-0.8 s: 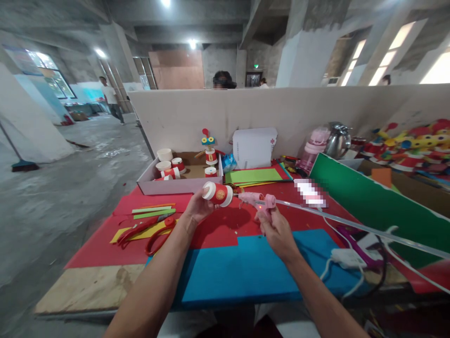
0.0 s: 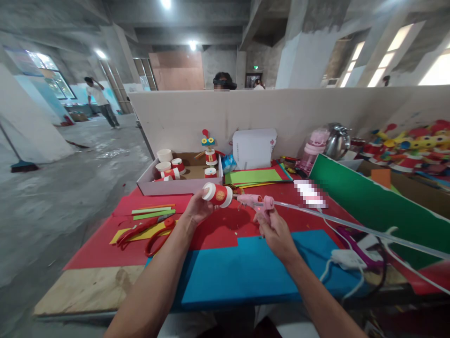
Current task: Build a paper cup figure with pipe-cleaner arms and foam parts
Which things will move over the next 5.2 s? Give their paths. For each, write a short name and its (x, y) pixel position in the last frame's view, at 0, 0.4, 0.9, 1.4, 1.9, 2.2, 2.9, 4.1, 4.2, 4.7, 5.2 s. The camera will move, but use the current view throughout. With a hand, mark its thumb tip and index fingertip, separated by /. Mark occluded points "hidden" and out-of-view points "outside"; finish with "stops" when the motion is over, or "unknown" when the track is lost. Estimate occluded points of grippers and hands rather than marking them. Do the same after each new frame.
pink hot glue gun: (257, 202) (254, 206) (254, 204) (255, 203) (252, 206) (249, 209) (251, 214) (249, 215) (249, 215) (251, 212) (251, 211)
right hand: (258, 212)/(256, 216) (255, 216)/(252, 217) (254, 214)/(250, 215) (254, 213)/(250, 214) (252, 215)/(249, 215) (249, 219)/(246, 216) (249, 223)/(247, 214) (248, 223)/(245, 219) (248, 224)/(245, 217) stops

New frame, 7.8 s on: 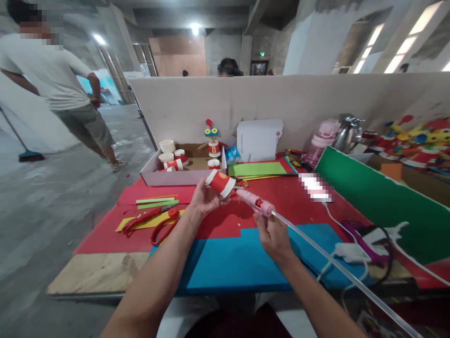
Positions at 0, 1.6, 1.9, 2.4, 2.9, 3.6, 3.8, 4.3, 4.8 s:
red and white paper cup: (220, 183) (219, 182) (220, 184) (221, 184) (221, 183) (237, 186) (235, 192) (238, 190) (244, 189)
pink hot glue gun: (257, 203) (269, 196) (269, 196) (277, 198) (278, 199) stops
left hand: (212, 177)/(226, 179) (209, 177)/(222, 178) (210, 177)/(223, 178) (212, 178)/(225, 179) (212, 177)/(222, 178) (234, 182)/(232, 175) (232, 187)/(230, 179) (227, 181)/(230, 179) (236, 188)/(239, 187)
right hand: (257, 213)/(254, 207) (264, 204)/(264, 205) (267, 202)/(270, 208) (276, 205)/(280, 207) (261, 189)/(264, 189) (251, 175)/(242, 180) (240, 183)/(240, 180) (241, 185)/(244, 180) (248, 183)/(247, 181)

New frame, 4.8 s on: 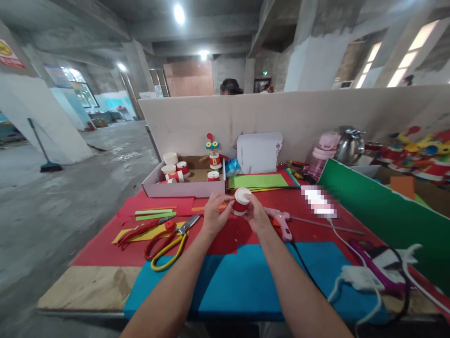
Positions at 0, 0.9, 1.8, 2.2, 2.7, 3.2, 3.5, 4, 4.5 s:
right hand: (244, 195)/(244, 193) (241, 194)/(250, 188) (242, 195)/(245, 194) (241, 196)/(238, 193) (239, 196)/(237, 196) stops

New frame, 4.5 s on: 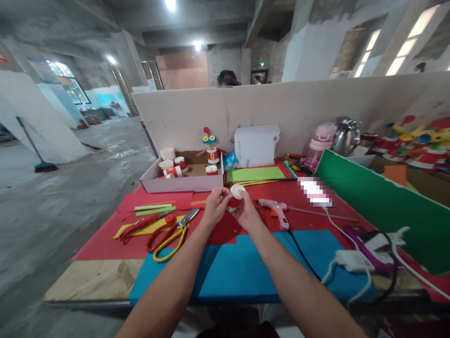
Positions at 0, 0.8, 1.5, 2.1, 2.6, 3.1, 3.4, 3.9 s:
left hand: (230, 194)/(229, 195) (229, 194)/(229, 197) (228, 193)/(232, 195) (226, 197)/(228, 197) (226, 197)/(228, 198) (227, 198)/(229, 199) (227, 199)/(229, 200) (237, 205)/(237, 208)

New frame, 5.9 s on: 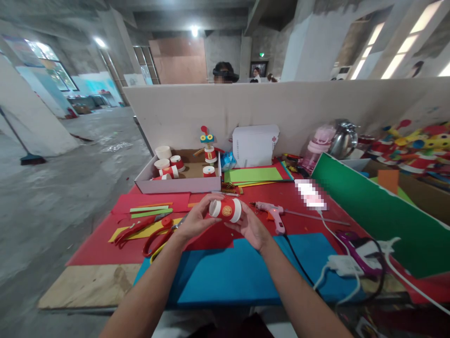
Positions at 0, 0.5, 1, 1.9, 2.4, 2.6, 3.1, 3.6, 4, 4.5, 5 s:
left hand: (224, 218)/(223, 200) (229, 208)/(227, 195) (199, 199)/(200, 189) (231, 208)/(217, 186) (219, 205)/(220, 187) (223, 207)/(221, 188) (228, 209)/(225, 190) (225, 209)/(221, 190) (224, 211)/(229, 197) (224, 211)/(224, 190) (228, 212)/(236, 197)
right hand: (240, 201)/(234, 199) (276, 210)/(279, 210) (280, 219)/(281, 211) (215, 226)/(220, 212) (216, 225)/(219, 221) (220, 222)/(216, 221) (229, 209)/(231, 214) (218, 220)/(216, 217) (222, 224)/(221, 226) (242, 199)/(244, 202) (246, 195)/(246, 202)

